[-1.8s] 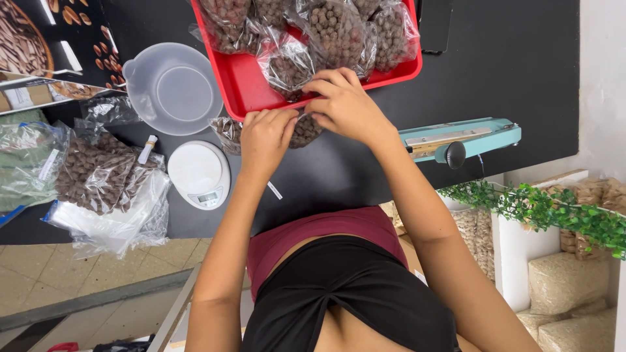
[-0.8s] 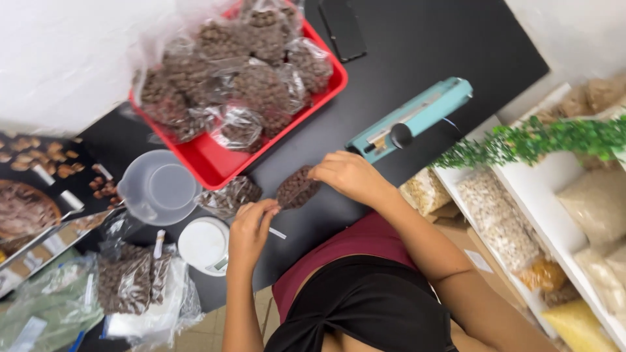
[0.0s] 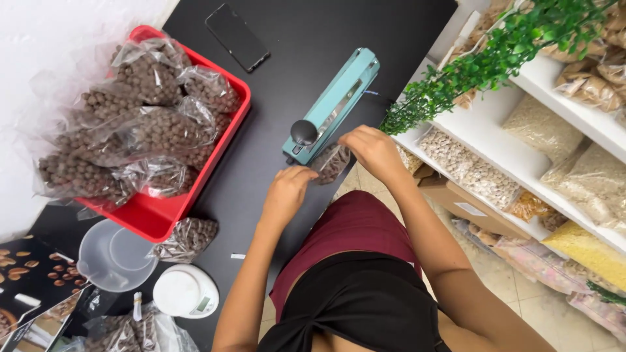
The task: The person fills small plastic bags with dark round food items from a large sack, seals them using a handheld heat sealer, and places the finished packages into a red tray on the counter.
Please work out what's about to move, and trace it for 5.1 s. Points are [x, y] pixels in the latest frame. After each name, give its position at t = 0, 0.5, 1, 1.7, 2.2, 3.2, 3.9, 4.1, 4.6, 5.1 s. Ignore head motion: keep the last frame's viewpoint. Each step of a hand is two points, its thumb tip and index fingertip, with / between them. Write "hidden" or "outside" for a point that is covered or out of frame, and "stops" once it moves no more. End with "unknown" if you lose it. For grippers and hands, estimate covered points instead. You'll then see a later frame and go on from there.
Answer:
small clear bag of dark round pieces: [331, 163] [330, 157] [332, 152] [330, 154] [330, 155] [329, 151] [342, 139] [340, 138] [340, 130] [343, 125]
left hand: [307, 178]/[316, 179] [298, 160]/[310, 155] [306, 149]/[304, 139] [317, 149]/[306, 131] [313, 146]/[302, 137] [302, 141]/[306, 136] [318, 124]/[323, 118] [317, 124]/[323, 116] [313, 119]/[324, 116] [312, 116]/[323, 110]
right hand: [342, 142]/[341, 144] [341, 132]/[339, 122] [339, 116]/[337, 120] [330, 132]/[328, 121] [328, 131]/[326, 122] [332, 116]/[337, 108] [345, 102]/[353, 100] [346, 109]/[352, 105] [327, 167]/[322, 144] [334, 160]/[323, 142]

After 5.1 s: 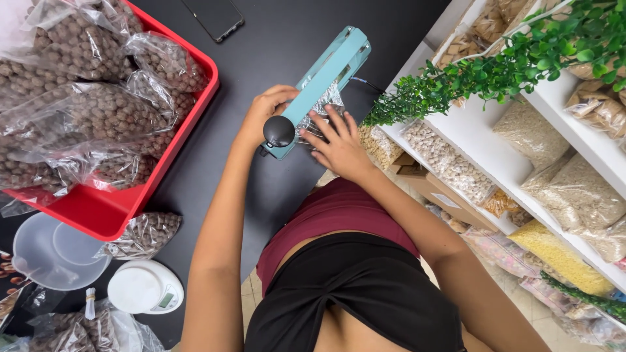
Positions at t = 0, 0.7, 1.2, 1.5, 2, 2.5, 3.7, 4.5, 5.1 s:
small clear bag of dark round pieces: [323, 115] [325, 118] [318, 122] [317, 121] [324, 133] [325, 132] [334, 124] [326, 131] [329, 125]
left hand: [289, 102]/[302, 97] [288, 106]/[302, 94] [288, 108]/[302, 98] [289, 109]/[306, 100] [285, 109]/[302, 101] [294, 104]/[296, 92] [293, 113]/[300, 98] [310, 80]/[322, 72] [294, 105]/[303, 93]
right hand: [311, 152]/[300, 132] [302, 162]/[294, 138] [305, 154]/[301, 123] [305, 153]/[300, 121] [366, 122]/[346, 114] [374, 108]/[366, 106] [245, 169]/[246, 140] [245, 148]/[251, 140] [237, 153]/[244, 139]

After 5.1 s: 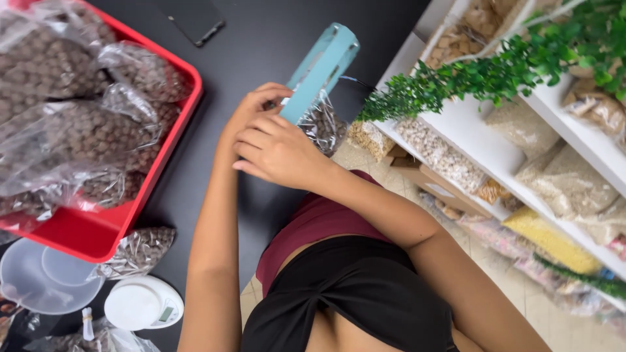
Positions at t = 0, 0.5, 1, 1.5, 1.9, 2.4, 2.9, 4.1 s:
small clear bag of dark round pieces: [323, 125] [310, 130] [311, 127] [301, 121] [291, 111] [291, 106] [293, 109] [295, 162]
teal heat sealer with black knob: [309, 86] [309, 88] [310, 90] [310, 90] [311, 86] [310, 83] [310, 83] [295, 109]
left hand: [285, 107]/[294, 94] [285, 110]/[297, 98] [286, 108]/[298, 96] [286, 106]/[298, 93] [285, 102]/[296, 93] [293, 108]/[294, 77] [294, 108]/[294, 78] [269, 170]/[270, 167]
right hand: [231, 165]/[236, 149] [232, 159]/[249, 152] [223, 164]/[228, 145] [221, 164]/[218, 139] [222, 161]/[214, 135] [220, 163]/[204, 137] [222, 162]/[205, 138] [270, 65]/[258, 63]

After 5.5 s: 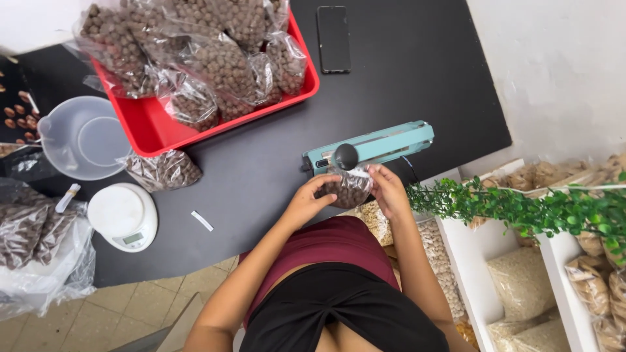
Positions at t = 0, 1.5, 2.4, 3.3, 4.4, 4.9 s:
small clear bag of dark round pieces: [349, 188] outside [11, 164] stops
small clear bag of dark round pieces: [111, 44] [111, 44] [111, 44] [110, 49] [250, 193] [259, 196]
left hand: [336, 197]/[341, 178] outside outside [23, 239]/[25, 229] [215, 182]/[233, 177] [231, 192]/[233, 179]
right hand: [369, 168]/[367, 167] outside [35, 151]/[32, 151] [98, 29]/outside [256, 159]/[243, 149] [258, 199]/[251, 173]

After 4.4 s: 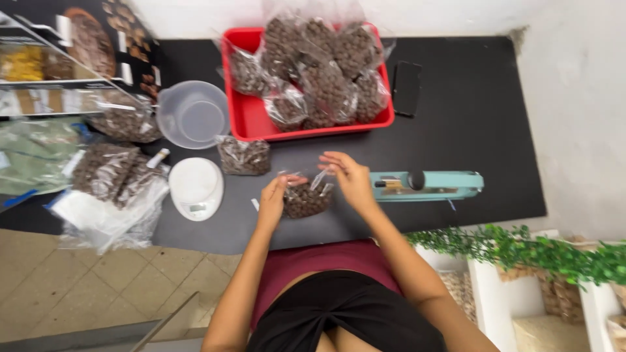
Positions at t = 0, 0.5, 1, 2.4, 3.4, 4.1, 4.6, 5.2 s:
small clear bag of dark round pieces: [306, 196] [306, 202] [307, 201] [309, 210] [312, 210] [313, 209] [330, 212] [363, 221]
left hand: [287, 176]/[301, 176] [293, 189]/[296, 179] [285, 192]/[293, 189] [296, 199]/[312, 198] [308, 201]/[317, 197] [305, 196]/[317, 198] [334, 206]/[348, 208] [379, 205]/[394, 208]
right hand: [329, 165]/[321, 153] [311, 203]/[310, 179] [326, 178]/[320, 178] [326, 175]/[319, 180] [331, 183]/[320, 184] [338, 176]/[327, 180] [374, 196]/[347, 183] [389, 244]/[378, 218]

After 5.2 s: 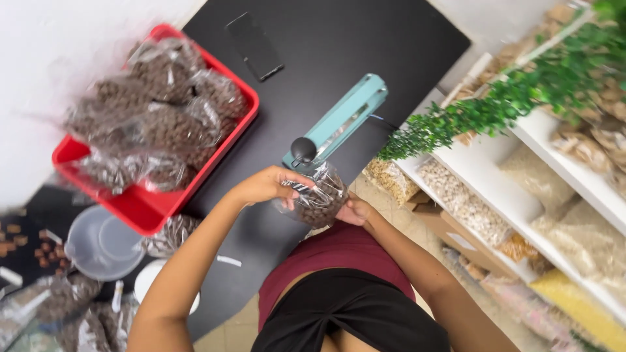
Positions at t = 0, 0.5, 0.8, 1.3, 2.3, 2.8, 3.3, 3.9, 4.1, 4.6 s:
small clear bag of dark round pieces: [317, 196] [332, 171] [336, 167] [345, 157] [349, 160] [334, 188] [286, 201] [257, 236] [249, 246] [281, 281]
left hand: [298, 195]/[313, 184] [308, 162]/[312, 156] [314, 153]/[328, 134] [313, 141]/[329, 119] [323, 135]/[333, 117] [310, 174]/[306, 159] [284, 214]/[283, 204] [265, 244]/[257, 236] [243, 256]/[244, 252] [272, 331]/[261, 335]
right hand: [346, 202]/[324, 185] [352, 173]/[347, 171] [353, 171]/[350, 167] [363, 161]/[363, 155] [363, 158]/[361, 158] [347, 188]/[344, 182] [326, 207]/[321, 195] [262, 234]/[260, 234] [257, 239]/[257, 238] [271, 262]/[273, 263]

